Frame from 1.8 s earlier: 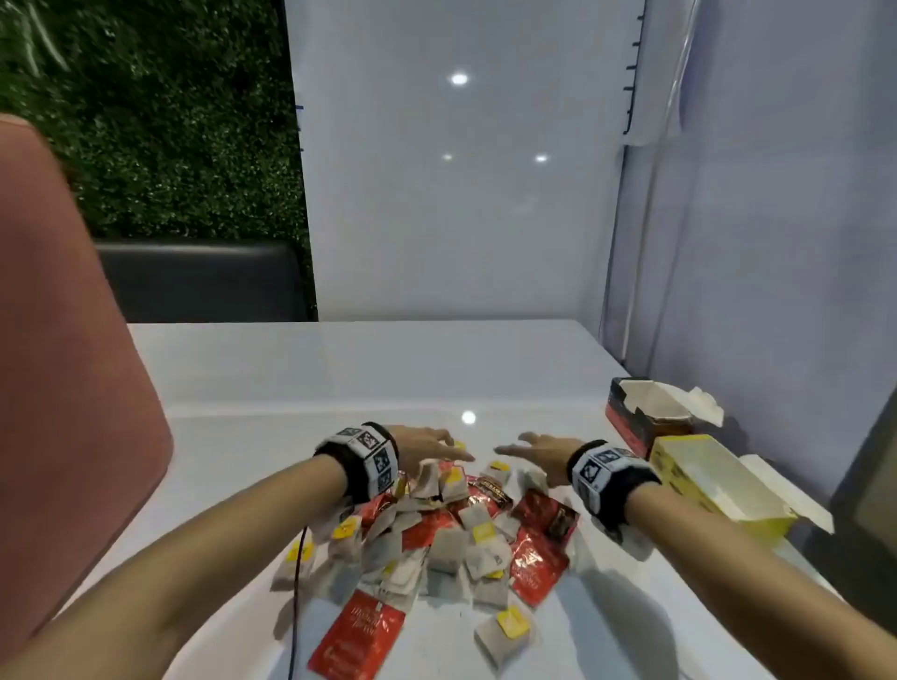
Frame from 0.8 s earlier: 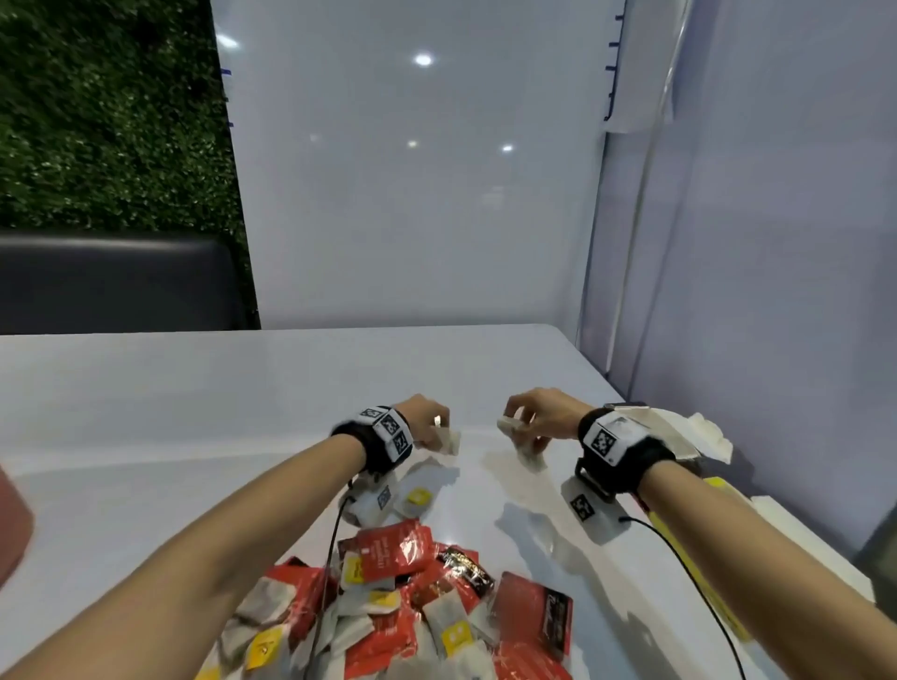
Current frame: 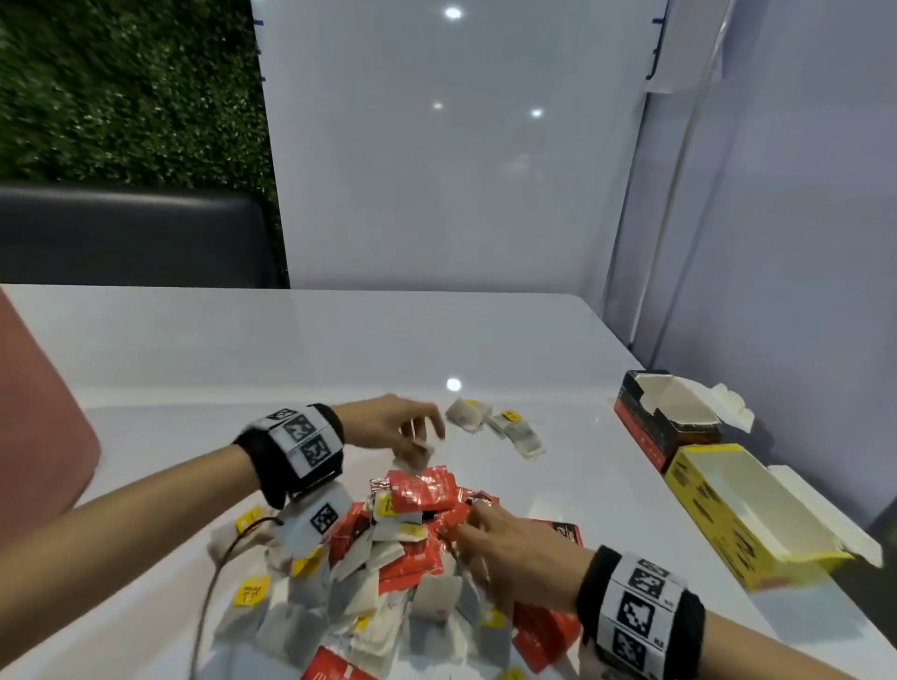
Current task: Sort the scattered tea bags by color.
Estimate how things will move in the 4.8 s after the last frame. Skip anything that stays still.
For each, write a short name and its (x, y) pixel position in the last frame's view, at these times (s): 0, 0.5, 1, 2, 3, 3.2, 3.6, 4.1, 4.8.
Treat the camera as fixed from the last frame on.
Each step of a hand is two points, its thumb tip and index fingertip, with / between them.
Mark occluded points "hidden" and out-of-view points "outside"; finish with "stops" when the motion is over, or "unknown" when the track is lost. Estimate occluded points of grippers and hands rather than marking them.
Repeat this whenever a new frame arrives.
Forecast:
small bunch of red tea packets: hidden hidden hidden (436, 461) (379, 414) (341, 414) (293, 390) (306, 431) (306, 431)
bunch of red and black tea packets: (553, 549) (553, 549) (553, 549) (569, 504) (507, 515) (487, 508) (371, 357) (343, 410) (349, 413)
white tea bag with yellow tag: hidden (395, 516) (474, 384) (476, 417) hidden hidden hidden hidden hidden
white tea bag: hidden (514, 483) (519, 401) (519, 423) hidden hidden hidden hidden hidden
left hand: (428, 453)/(441, 438) (404, 535)/(407, 510) (472, 389)/(469, 379) (436, 459)/(433, 444) (375, 411)/(386, 395) (344, 412)/(352, 397) (297, 388)/(289, 385) (250, 456)/(264, 434) (265, 598)/(305, 527)
right hand: (482, 577)/(450, 530) (522, 482)/(530, 475) (534, 405)/(534, 399) (559, 499)/(581, 492) (509, 503)/(522, 492) (491, 489)/(498, 476) (380, 350)/(388, 347) (350, 397)/(372, 406) (337, 578)/(353, 522)

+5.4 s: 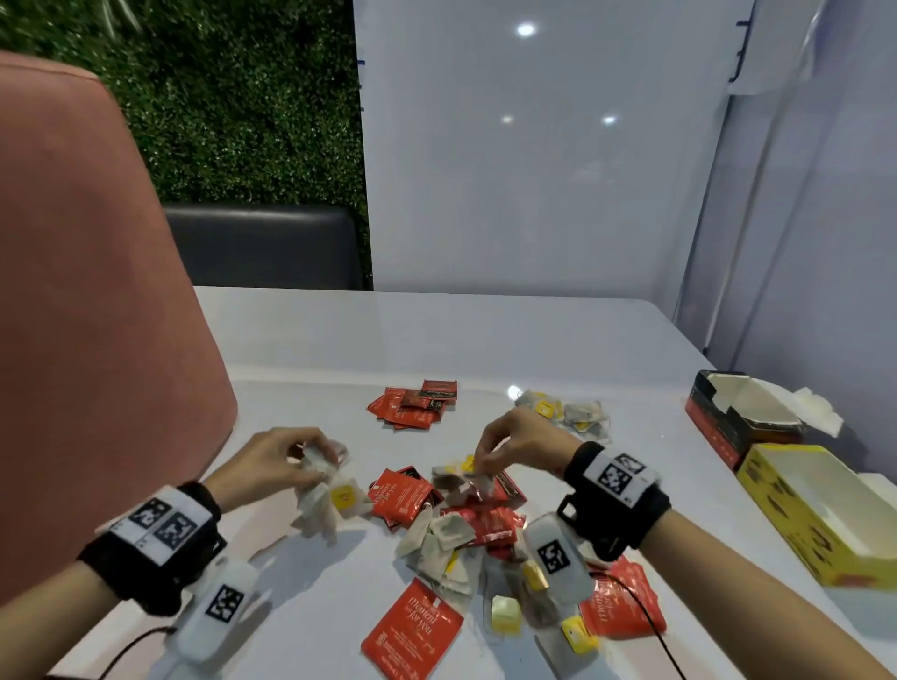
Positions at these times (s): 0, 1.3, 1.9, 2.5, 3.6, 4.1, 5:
bunch of red tea packets: hidden hidden hidden hidden (399, 499) (369, 523) (363, 391)
bunch of red tea packets: hidden (488, 525) (488, 525) (488, 525) (488, 525) (495, 530) (474, 386)
bunch of white tea bags: (325, 498) (540, 413) hidden hidden hidden hidden hidden
bunch of white tea bags: (462, 480) (582, 411) hidden hidden hidden hidden hidden
left hand: (321, 482)/(333, 465) (465, 436)/(499, 412) (468, 457)/(488, 456) (483, 418)/(477, 413) (402, 502)/(424, 459) (384, 535)/(392, 501) (376, 395)/(371, 380)
right hand: (477, 469)/(479, 465) (602, 419)/(588, 414) (540, 608)/(531, 529) (565, 535)/(567, 526) (500, 483)/(484, 430) (490, 544)/(489, 499) (478, 391)/(469, 378)

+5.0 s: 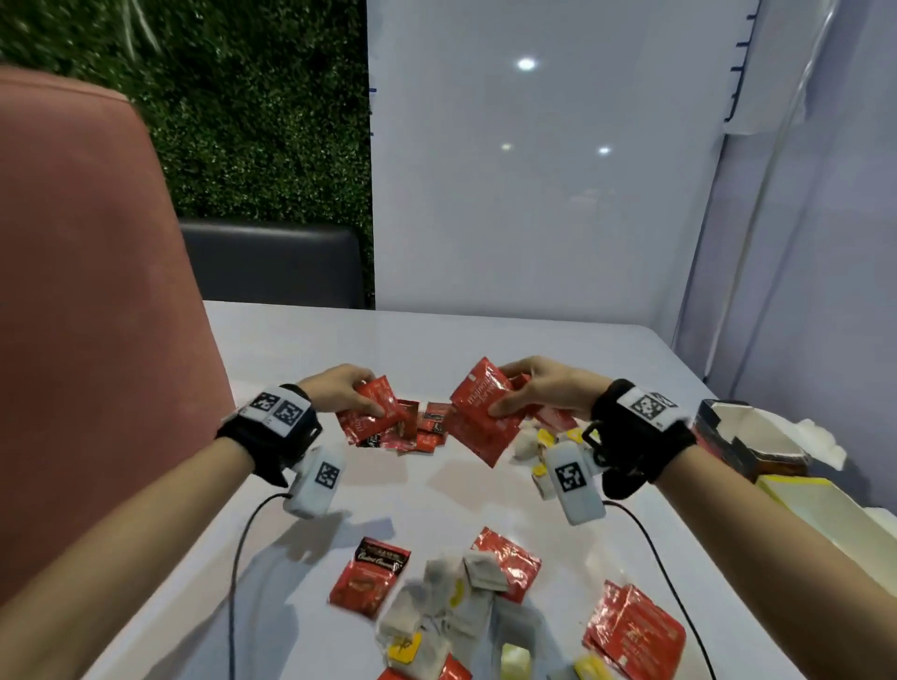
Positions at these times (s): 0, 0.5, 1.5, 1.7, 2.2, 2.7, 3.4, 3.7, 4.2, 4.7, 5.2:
bunch of red tea packets: (371, 411) (380, 465) (380, 465) (380, 465) (380, 465) (380, 465) (380, 465) (380, 465) hidden hidden hidden
bunch of red tea packets: (485, 409) (427, 387) (407, 434) (407, 434) (407, 434) (407, 434) (407, 434) (407, 434) (407, 434) hidden hidden
few glossy red tea packets: (635, 631) (635, 631) (635, 631) (635, 631) (635, 631) (635, 631) (635, 631) (634, 629) (643, 616) (565, 439) (426, 427)
red tea packet with black band: (370, 576) (370, 576) (370, 576) (370, 576) (370, 576) (370, 576) (370, 576) (371, 577) (506, 556) (430, 408) (374, 446)
plain red tea packet: (506, 564) (506, 564) (506, 564) (506, 564) (506, 564) (506, 564) (506, 564) (506, 564) (498, 578) (417, 435) hidden
bunch of white tea bags: (437, 606) (444, 600) (455, 589) (446, 564) (429, 490) (544, 378) (541, 438) hidden hidden hidden hidden
bunch of white tea bags: hidden hidden (509, 639) (498, 593) (553, 527) (626, 406) (577, 424) hidden hidden hidden hidden
left hand: (383, 416)/(379, 400) (376, 420)/(364, 400) (480, 602)/(457, 550) (454, 568)/(458, 534) (435, 502)/(462, 487) (543, 388)/(556, 368) (381, 527)/(402, 520) (365, 580)/(389, 542) (502, 554)/(512, 529) (433, 412)/(420, 397) (376, 419)/(344, 389)
right hand: (489, 415)/(480, 401) (422, 390)/(432, 390) (504, 637)/(481, 556) (496, 576)/(481, 552) (536, 528)/(535, 512) (615, 406)/(616, 394) (590, 420)/(575, 399) (639, 622)/(577, 564) (658, 633)/(633, 591) (574, 455)/(561, 436) (441, 434)/(443, 419)

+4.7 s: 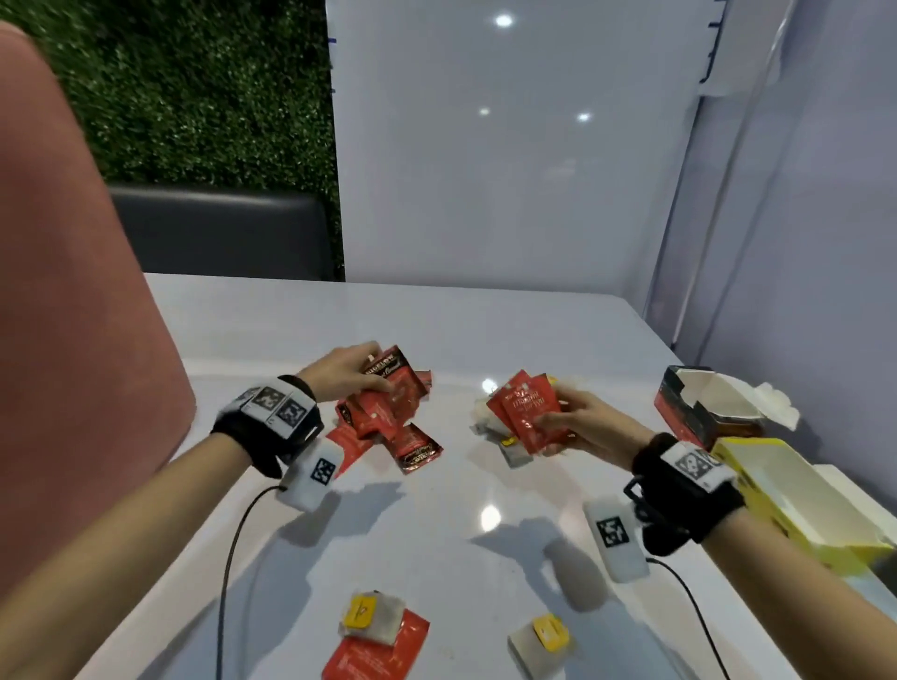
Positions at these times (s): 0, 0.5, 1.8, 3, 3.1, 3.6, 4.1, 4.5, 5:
red tea packet with white lettering: (376, 652) (376, 652) (374, 497) (340, 428) (340, 428) hidden hidden hidden hidden
white tea bag with yellow tag: (541, 645) (541, 645) (522, 646) (546, 399) hidden hidden hidden hidden hidden
white tea bag with yellow tag: (371, 616) (371, 616) (371, 616) (371, 616) (573, 619) (497, 407) hidden hidden hidden
few glossy red tea packets: (527, 409) (391, 401) (397, 419) (397, 419) (397, 419) hidden hidden hidden hidden
red tea packet with black band: (392, 381) (338, 421) hidden hidden hidden hidden hidden hidden hidden
left hand: (396, 385)/(383, 371) (339, 394)/(305, 364) (366, 492)/(361, 481) (525, 567)/(524, 538) (557, 625)/(557, 569) (496, 413)/(489, 414) (438, 389)/(412, 349) (357, 477)/(343, 386) (348, 485)/(361, 403)
right hand: (537, 425)/(525, 406) (407, 407)/(410, 393) (536, 639)/(524, 625) (553, 410)/(539, 381) (551, 423)/(541, 397) (599, 433)/(596, 425) (495, 365)/(484, 358) (414, 419)/(386, 367) (400, 458)/(365, 405)

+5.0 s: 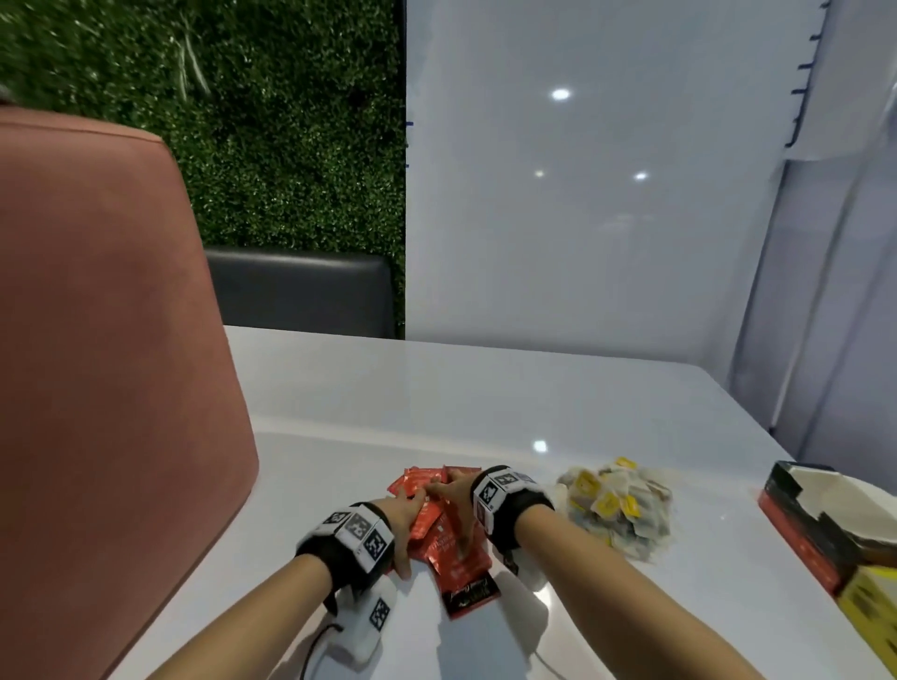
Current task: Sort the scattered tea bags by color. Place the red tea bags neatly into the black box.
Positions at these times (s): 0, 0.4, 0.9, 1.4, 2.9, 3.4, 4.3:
stack of red and black tea packets: hidden hidden hidden hidden outside (547, 668) (530, 628)
left hand: (404, 578)/(421, 479) (434, 652)/(461, 542) outside/(509, 622) (544, 635)/(505, 622) (577, 670)/outside outside/(542, 661) (557, 660)/(550, 622)
right hand: (461, 549)/(425, 481) (495, 632)/(456, 539) outside/(509, 604) (569, 677)/(554, 612) outside/(614, 662) (662, 613)/(644, 629) (587, 635)/(569, 595)

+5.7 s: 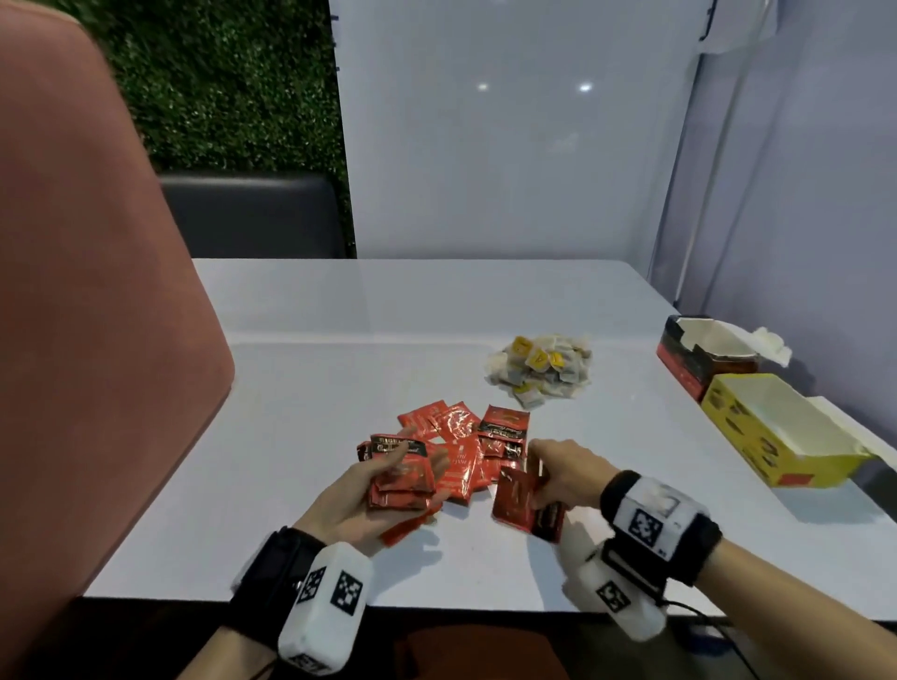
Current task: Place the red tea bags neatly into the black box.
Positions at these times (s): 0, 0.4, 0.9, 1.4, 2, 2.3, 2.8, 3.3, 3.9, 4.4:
black and red tea box: (712, 353) (712, 353) (712, 353) (712, 353) (695, 351) (679, 345) (609, 448) (618, 473) (611, 467) (612, 469)
stack of red and black tea packets: (401, 472) (444, 467) (423, 475) (428, 480) (395, 460) (384, 456) (412, 447) (585, 415) (589, 436) (593, 429)
left hand: (421, 454)/(432, 430) (440, 416)/(486, 443) (444, 466)/(454, 458) (447, 472)/(465, 461) (424, 475)/(436, 457) (417, 475)/(416, 451) (435, 451)/(438, 435) (591, 448)/(551, 354) (567, 459)/(576, 402) (568, 465)/(577, 407)
right hand: (533, 501)/(523, 470) (451, 432)/(437, 406) (432, 517)/(389, 414) (430, 518)/(396, 431) (705, 359)/(722, 340) (682, 333)/(686, 339) (638, 467)/(632, 465) (579, 425)/(563, 400) (597, 447)/(565, 417) (611, 437)/(609, 430)

